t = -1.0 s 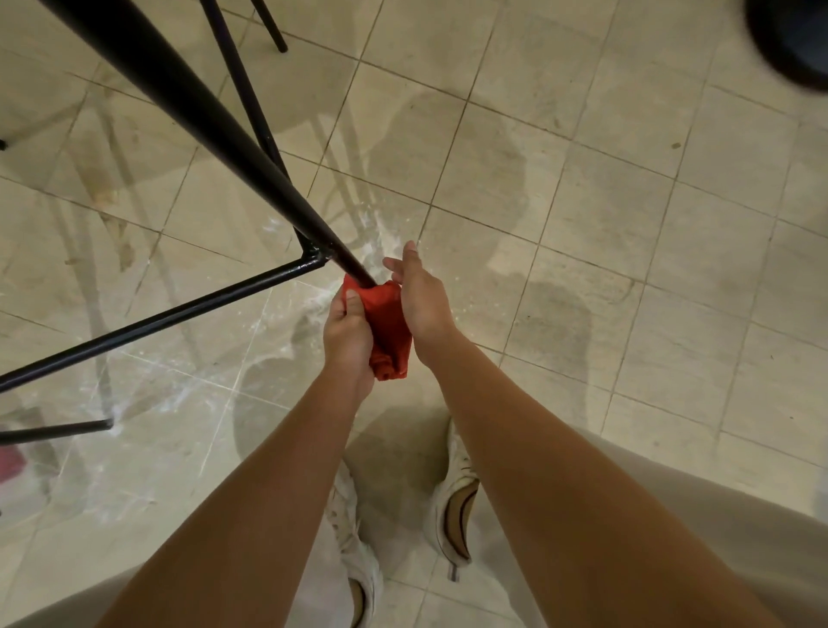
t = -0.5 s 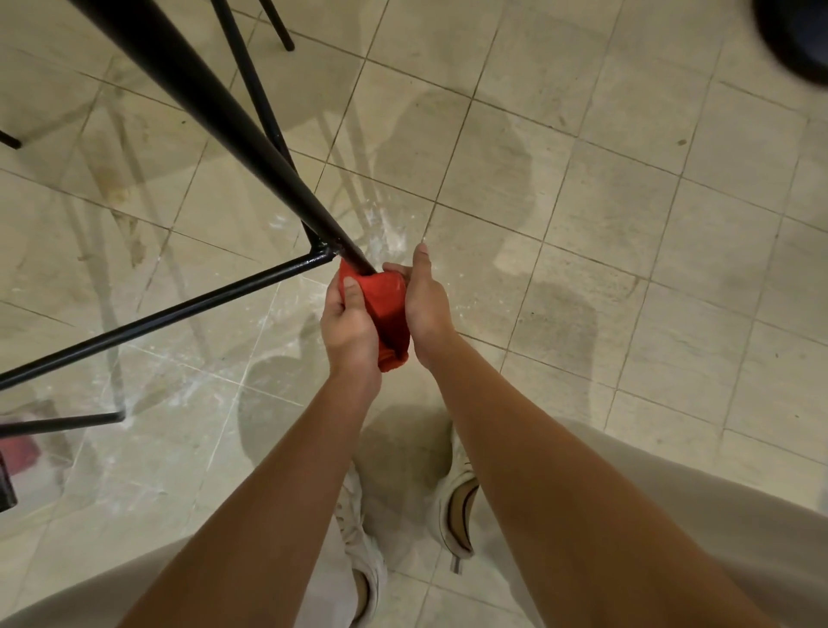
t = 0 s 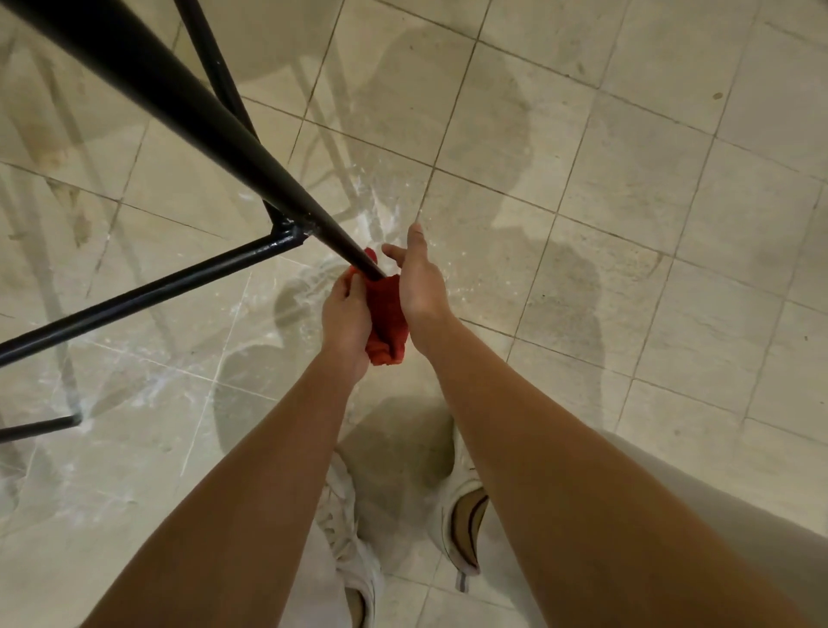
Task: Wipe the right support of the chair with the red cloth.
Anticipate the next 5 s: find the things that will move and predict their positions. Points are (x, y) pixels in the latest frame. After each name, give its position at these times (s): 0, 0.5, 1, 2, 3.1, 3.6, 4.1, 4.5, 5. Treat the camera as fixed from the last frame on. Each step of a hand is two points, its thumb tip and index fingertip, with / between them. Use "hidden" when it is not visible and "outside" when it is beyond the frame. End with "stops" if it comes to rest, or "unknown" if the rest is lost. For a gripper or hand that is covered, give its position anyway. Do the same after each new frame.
red cloth: (384, 315) (378, 312) (369, 308) (360, 299) (381, 300) (372, 308) (376, 305) (381, 322) (341, 340)
left hand: (356, 272)/(369, 262) (357, 279)/(372, 263) (360, 264)/(379, 262) (342, 256)/(371, 252) (333, 259)/(333, 232) (378, 257)/(388, 274) (345, 266)/(365, 255) (354, 279)/(365, 271) (291, 291)/(304, 278)
right hand: (414, 226)/(373, 249) (434, 238)/(389, 260) (427, 242)/(391, 267) (440, 223)/(388, 246) (433, 220)/(376, 252) (435, 229)/(388, 255) (430, 232)/(379, 260) (423, 251)/(390, 279) (387, 217)/(364, 244)

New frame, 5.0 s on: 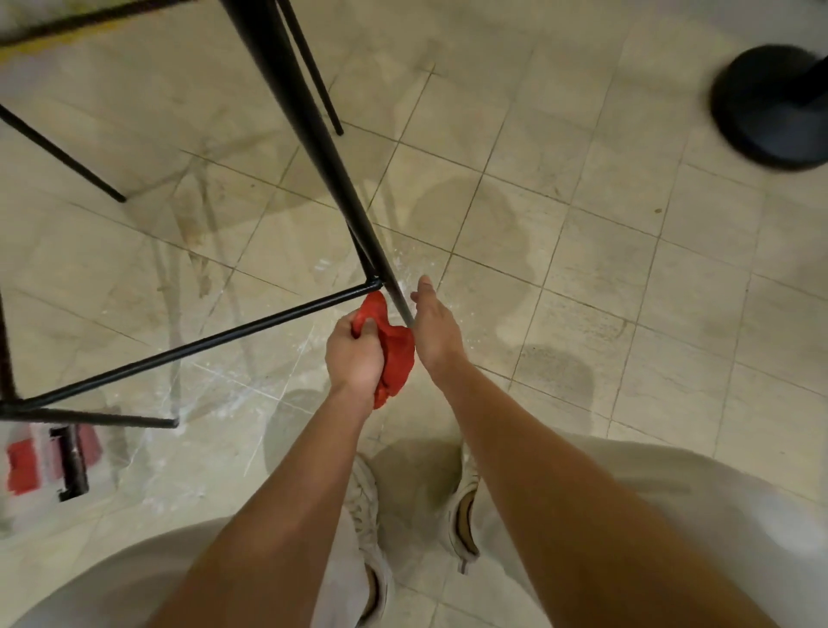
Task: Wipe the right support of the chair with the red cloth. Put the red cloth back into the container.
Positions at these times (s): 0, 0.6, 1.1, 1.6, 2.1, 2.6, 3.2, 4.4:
red cloth: (391, 350) (380, 309) (385, 317) (384, 313) (285, 338) (226, 352) (126, 406) outside
left hand: (366, 317)/(371, 312) (358, 261)/(356, 252) (378, 282)/(367, 274) (363, 275)/(360, 272) (251, 318)/(253, 313) (181, 338)/(185, 337) (70, 385)/(85, 367) outside
right hand: (425, 276)/(408, 293) (441, 260)/(418, 275) (435, 254)/(408, 269) (417, 255)/(385, 286) (345, 266)/(323, 296) (241, 280)/(241, 312) (86, 322)/(130, 351) outside

